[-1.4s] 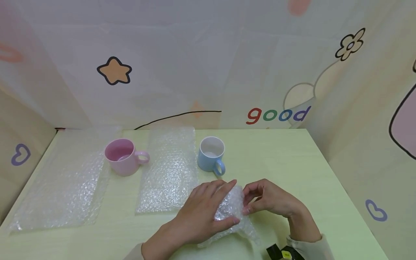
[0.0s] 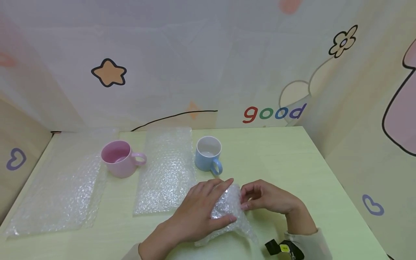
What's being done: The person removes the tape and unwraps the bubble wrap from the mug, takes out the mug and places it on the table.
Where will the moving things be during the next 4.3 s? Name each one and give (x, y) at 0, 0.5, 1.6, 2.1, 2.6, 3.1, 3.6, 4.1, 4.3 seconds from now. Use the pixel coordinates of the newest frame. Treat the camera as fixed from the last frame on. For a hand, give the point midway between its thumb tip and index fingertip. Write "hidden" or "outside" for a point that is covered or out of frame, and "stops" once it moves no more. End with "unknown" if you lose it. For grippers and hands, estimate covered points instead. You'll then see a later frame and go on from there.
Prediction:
right hand: (241, 200) (244, 198) (251, 196) (253, 193) (253, 193) (250, 192) (242, 200) (237, 201) (237, 201)

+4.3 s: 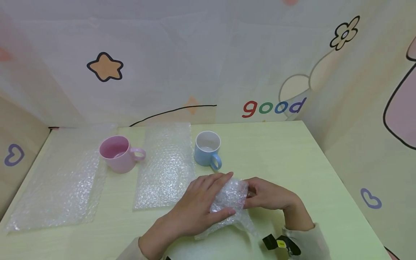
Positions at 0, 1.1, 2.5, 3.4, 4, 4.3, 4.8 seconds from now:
clear bubble wrap sheet: (226, 206) (225, 206) (221, 207) (217, 209) (214, 209) (213, 210) (210, 210)
left hand: (234, 188) (231, 191) (224, 191) (207, 195) (197, 195) (192, 196) (184, 198)
right hand: (236, 196) (235, 186) (231, 185) stops

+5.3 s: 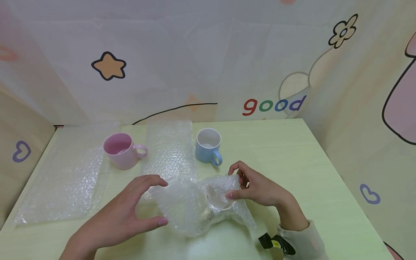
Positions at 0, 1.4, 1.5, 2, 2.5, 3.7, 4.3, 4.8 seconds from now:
clear bubble wrap sheet: (203, 205) (196, 208) stops
left hand: (172, 196) (146, 208) (147, 210) (145, 216) (145, 222) (170, 206) (172, 205) (173, 205)

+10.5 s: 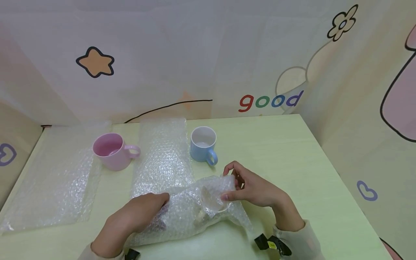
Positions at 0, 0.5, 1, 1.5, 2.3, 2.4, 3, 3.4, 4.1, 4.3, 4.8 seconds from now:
clear bubble wrap sheet: (192, 210) (191, 209) (191, 209) (187, 210) (187, 210) (189, 210) (195, 208) (198, 207) (201, 207) stops
right hand: (225, 183) (226, 182) (225, 181) (219, 182) (228, 180) (233, 179) (249, 174) (255, 172) (264, 169) (267, 169) (269, 172)

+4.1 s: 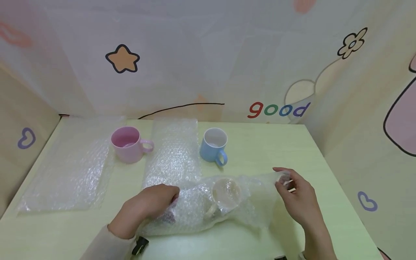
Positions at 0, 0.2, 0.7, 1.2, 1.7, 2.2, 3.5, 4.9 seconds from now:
right hand: (272, 173) (275, 172) (276, 176) (275, 178) (275, 181) (274, 182) (275, 181) (273, 184)

